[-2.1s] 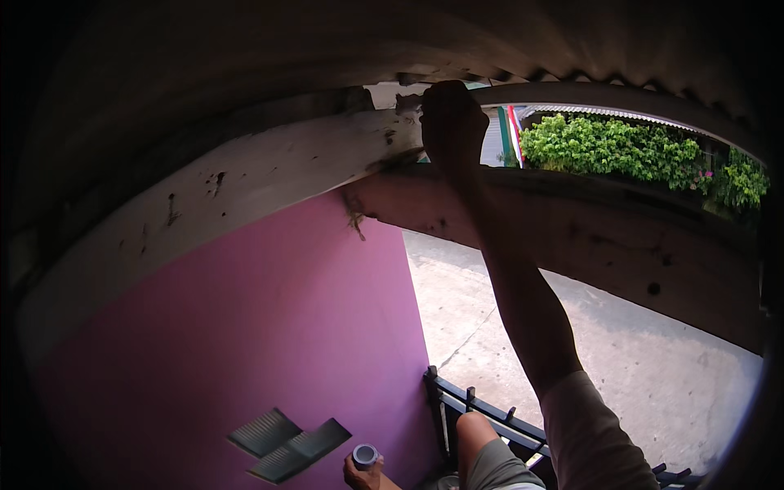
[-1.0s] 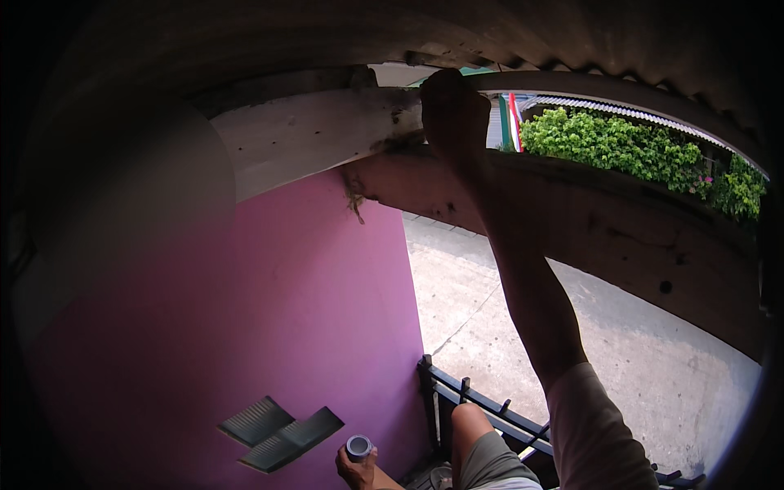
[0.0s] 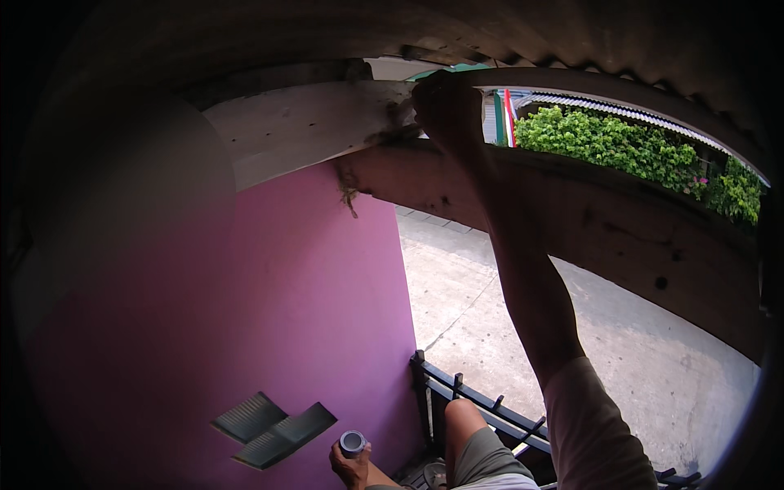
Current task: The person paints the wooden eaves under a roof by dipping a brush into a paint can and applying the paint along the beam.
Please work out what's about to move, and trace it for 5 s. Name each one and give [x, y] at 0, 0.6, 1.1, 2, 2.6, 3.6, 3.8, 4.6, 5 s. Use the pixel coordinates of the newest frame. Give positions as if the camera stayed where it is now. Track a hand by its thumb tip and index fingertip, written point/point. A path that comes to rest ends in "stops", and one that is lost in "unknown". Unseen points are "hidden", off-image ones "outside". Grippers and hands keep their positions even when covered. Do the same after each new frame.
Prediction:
paintbrush: [407, 108] [414, 97] [423, 90] [410, 101] [402, 98] [412, 101] [401, 114] [430, 91] [437, 84]
right hand: [418, 87]/[425, 93] [431, 87]/[435, 90] [434, 75]/[438, 76] [416, 83]/[422, 90] [412, 94]/[412, 95] [418, 101]/[422, 102] [414, 106]/[422, 111] [443, 80]/[453, 84] [442, 69]/[453, 67]

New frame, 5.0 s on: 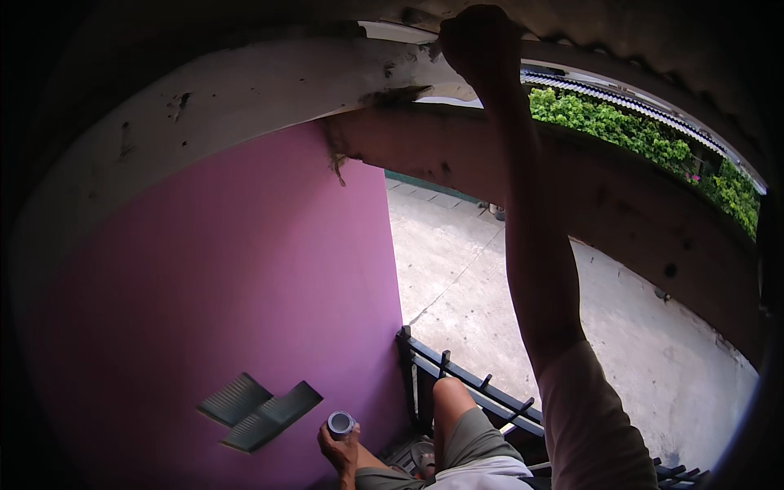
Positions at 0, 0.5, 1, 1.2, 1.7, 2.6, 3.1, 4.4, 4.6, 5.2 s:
small open paint can: [339, 425] [339, 426] [338, 420] hidden hidden hidden hidden [352, 418] [360, 413] [386, 400]
paintbrush: [436, 49] [371, 81] [518, 260] [514, 211] [485, 72] [508, 78] [473, 65] [483, 262] [474, 324] [433, 361]
left hand: [358, 428]/[332, 424] [357, 428]/[331, 424] [355, 425]/[330, 422] [358, 424]/[333, 418] [359, 422]/[334, 419] [359, 422]/[337, 418] [359, 422]/[339, 417] [362, 419]/[345, 413] [379, 416]/[354, 411] [403, 405]/[375, 390]
right hand: [442, 34]/[454, 32] [381, 104]/[384, 94] [527, 246]/[522, 247] [545, 184]/[539, 184] [509, 74]/[501, 77] [526, 79]/[521, 82] [500, 62]/[487, 68] [509, 267]/[502, 267] [497, 322]/[490, 323] [454, 344]/[448, 348]

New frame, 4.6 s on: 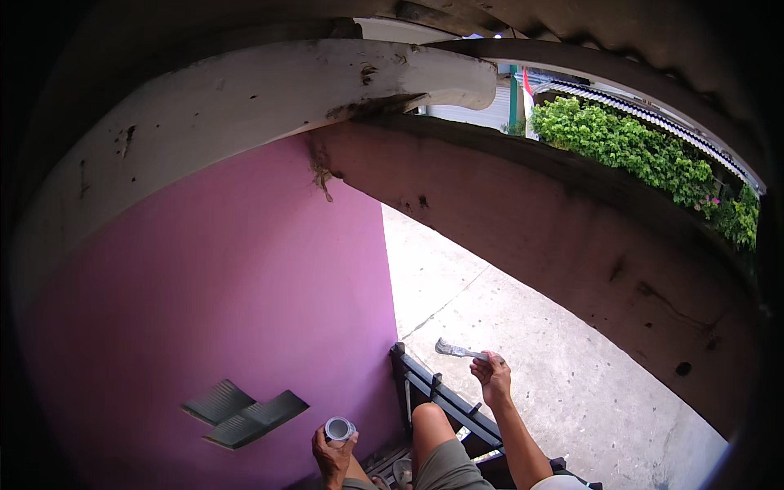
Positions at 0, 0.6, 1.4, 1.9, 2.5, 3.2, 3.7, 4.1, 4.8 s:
small open paint can: [338, 431] [360, 426] [369, 432] [381, 425] [446, 386] [435, 397] hidden hidden hidden
paintbrush: [466, 353] [407, 400] [378, 424] [396, 417] [499, 365] [658, 288] [738, 214] hidden hidden
left hand: [356, 436]/[332, 428] [377, 434]/[349, 415] [381, 441]/[358, 419] [401, 434]/[376, 415] [462, 400]/[438, 380] [452, 411]/[433, 392] [402, 418]/[381, 405] [410, 428]/[392, 415] [408, 433]/[392, 421]
right hand: [491, 354]/[484, 354] [430, 387]/[425, 388] [372, 428]/[373, 422] [401, 411]/[403, 406] [527, 352]/[519, 358] [645, 362]/[639, 360] [759, 240]/[752, 230] unknown

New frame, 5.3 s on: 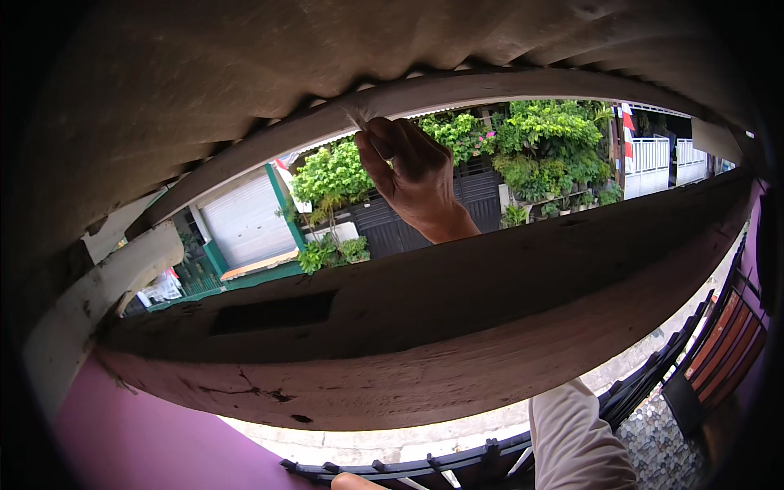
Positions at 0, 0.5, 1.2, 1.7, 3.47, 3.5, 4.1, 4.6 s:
small open paint can: hidden hidden hidden outside outside outside [296, 476] [290, 473]
paintbrush: [364, 125] [493, 83] [575, 94] [404, 143] [294, 482] [294, 480] [294, 453] [323, 411]
left hand: outside outside outside outside outside outside [310, 476]/[287, 474] [305, 475]/[284, 470]
right hand: [360, 138]/[373, 136] [493, 95]/[504, 97] [583, 102]/[586, 99] [421, 162]/[426, 152] [284, 464]/[296, 467] [284, 461]/[296, 465] [289, 433]/[299, 440] [344, 395]/[339, 400]

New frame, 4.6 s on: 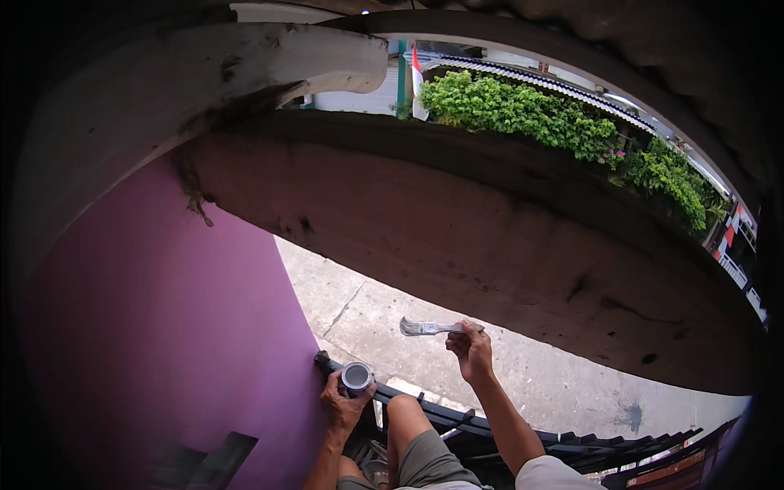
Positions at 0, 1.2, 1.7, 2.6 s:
paintbrush: [435, 328] [645, 92] [652, 95] [664, 106]
left hand: [374, 387]/[350, 373] [356, 420]/[333, 412] [365, 420]/[341, 413] [372, 420]/[347, 413]
right hand: [468, 322]/[459, 325] [657, 108]/[659, 107] [664, 111]/[671, 114] [668, 124]/[675, 123]

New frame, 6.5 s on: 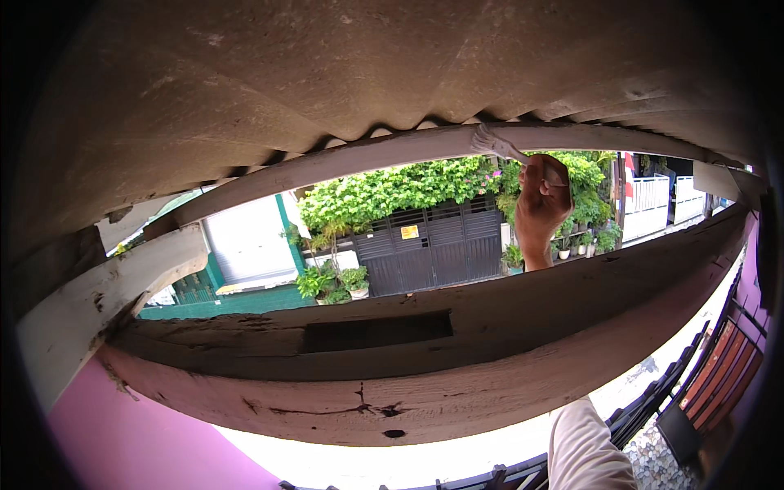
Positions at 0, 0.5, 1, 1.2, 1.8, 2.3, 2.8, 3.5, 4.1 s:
paintbrush: [506, 149] [615, 149] [587, 146] [590, 145] [608, 155] [467, 255] [341, 452] outside outside
right hand: [530, 161]/[528, 160] [630, 156]/[631, 155] [582, 167]/[590, 161] [579, 157]/[586, 155] [612, 174]/[613, 168] [482, 281]/[483, 274] [355, 437]/[353, 441] outside outside/[316, 489]

